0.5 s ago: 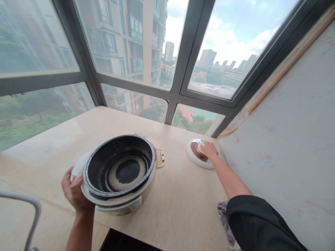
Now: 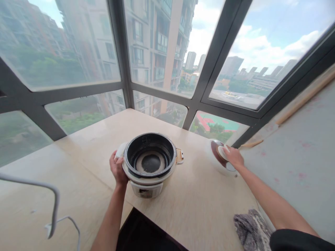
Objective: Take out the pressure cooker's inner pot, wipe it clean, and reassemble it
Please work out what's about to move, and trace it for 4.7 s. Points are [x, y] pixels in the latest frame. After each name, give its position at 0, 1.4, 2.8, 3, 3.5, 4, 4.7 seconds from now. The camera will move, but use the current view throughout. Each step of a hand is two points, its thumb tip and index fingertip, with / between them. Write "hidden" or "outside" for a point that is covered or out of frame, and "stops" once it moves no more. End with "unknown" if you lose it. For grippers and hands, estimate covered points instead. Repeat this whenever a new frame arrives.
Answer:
white and red-brown pressure cooker lid: [222, 156] [144, 154] hidden [145, 155] stops
left hand: [122, 157]/[117, 152] [121, 159]/[120, 152] [121, 151]/[124, 156] [121, 152]/[124, 156] [121, 152]/[121, 159] stops
right hand: [224, 148]/[227, 149] [147, 140]/[150, 134] unknown

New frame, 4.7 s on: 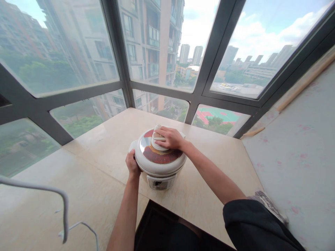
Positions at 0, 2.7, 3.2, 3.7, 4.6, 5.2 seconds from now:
white and red-brown pressure cooker lid: [160, 149] [283, 185] stops
gold and white pressure cooker body: [161, 170] [273, 207] [266, 204] stops
left hand: [133, 150]/[134, 156] [230, 168]/[230, 173] [219, 172]/[220, 174] [196, 189]/[198, 189] [193, 190]/[197, 189] [194, 189]/[197, 188]

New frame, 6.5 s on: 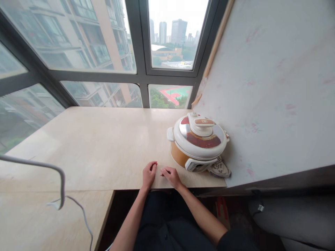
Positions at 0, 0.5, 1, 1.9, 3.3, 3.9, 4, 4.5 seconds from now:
white and red-brown pressure cooker lid: [200, 134] [200, 134] [201, 133] [155, 138] [57, 142] stops
gold and white pressure cooker body: [197, 151] [197, 151] [197, 151] [156, 158] [73, 160] stops
left hand: [155, 164]/[157, 163] [165, 152]/[164, 150] [170, 136]/[170, 144] [124, 143]/[124, 152] [25, 177]/[25, 179] [152, 161]/[154, 166] [160, 160]/[162, 166] [168, 161]/[168, 168]
right hand: [162, 169]/[161, 176] [234, 160]/[228, 163] [226, 136]/[221, 132] [182, 145]/[180, 140] [108, 159]/[111, 152] [175, 155]/[174, 154] [183, 155]/[182, 154] [187, 156]/[184, 156]

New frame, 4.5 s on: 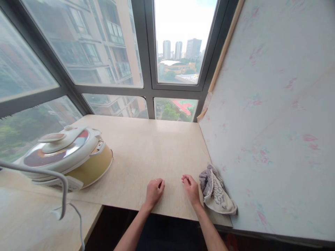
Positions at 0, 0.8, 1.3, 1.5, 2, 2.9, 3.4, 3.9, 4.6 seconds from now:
white and red-brown pressure cooker lid: [60, 149] [60, 149] [60, 149] [60, 149] [60, 149] [57, 152] [61, 152] [109, 149] [155, 154]
gold and white pressure cooker body: [70, 167] [70, 167] [70, 167] [70, 167] [70, 167] [71, 169] [74, 171] [114, 168] [156, 173]
left hand: [163, 181]/[162, 188] [163, 182]/[161, 189] [162, 183]/[160, 190] [162, 184]/[160, 191] [60, 188]/[74, 184] unknown
right hand: [184, 178]/[182, 177] [184, 179]/[182, 177] [183, 179]/[183, 177] [183, 179]/[183, 177] [161, 170]/[164, 168] [91, 147]/[101, 151] [100, 150]/[104, 151] [139, 144]/[142, 148] [183, 149]/[184, 153]

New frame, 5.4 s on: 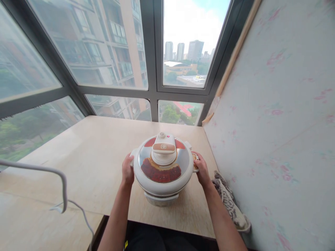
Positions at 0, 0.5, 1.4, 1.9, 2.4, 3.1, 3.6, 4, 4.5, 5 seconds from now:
white and red-brown pressure cooker lid: [163, 162] [164, 162] [161, 163] [162, 163] [161, 163] [161, 163] [162, 162] [161, 162] [161, 159] [188, 124]
right hand: [194, 160]/[190, 153] [195, 160]/[191, 153] [185, 149]/[185, 139] [155, 155]/[149, 145] [154, 154]/[149, 144] [153, 152]/[152, 143] [153, 148]/[155, 142] [151, 150]/[155, 141] [155, 145]/[158, 141] [189, 110]/[190, 118]

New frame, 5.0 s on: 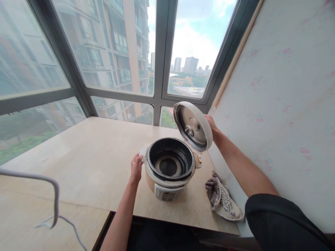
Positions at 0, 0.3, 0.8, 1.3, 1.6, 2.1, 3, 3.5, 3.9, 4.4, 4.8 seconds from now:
white and red-brown pressure cooker lid: [193, 126] [198, 122] [191, 136] [189, 140] [186, 143] [186, 143] [188, 145] stops
gold and white pressure cooker body: [168, 177] [169, 177] [168, 178] [169, 176] [169, 177] [168, 176] [169, 174] [153, 179] [139, 175] [141, 179] [141, 179]
black inner pot: [170, 159] [170, 159] [170, 159] [170, 159] [170, 159] [170, 159] [170, 158] [154, 161] [139, 158] [139, 159] [138, 154]
left hand: [142, 156]/[144, 154] [142, 156]/[144, 154] [142, 156]/[143, 154] [142, 155]/[144, 151] [141, 155]/[144, 151] [141, 155]/[144, 152] [142, 157]/[143, 158] [122, 160]/[122, 164] [108, 156]/[111, 157] [117, 162]/[114, 157] [113, 157]/[113, 150]
right hand: [194, 114]/[194, 121] [202, 111]/[201, 116] [193, 126]/[193, 128] [188, 132]/[189, 133] [185, 135]/[187, 135] [184, 138]/[185, 137] [199, 149]/[192, 149] [183, 151]/[179, 151] [166, 148]/[163, 149] [161, 152]/[160, 148] [166, 143]/[162, 143]

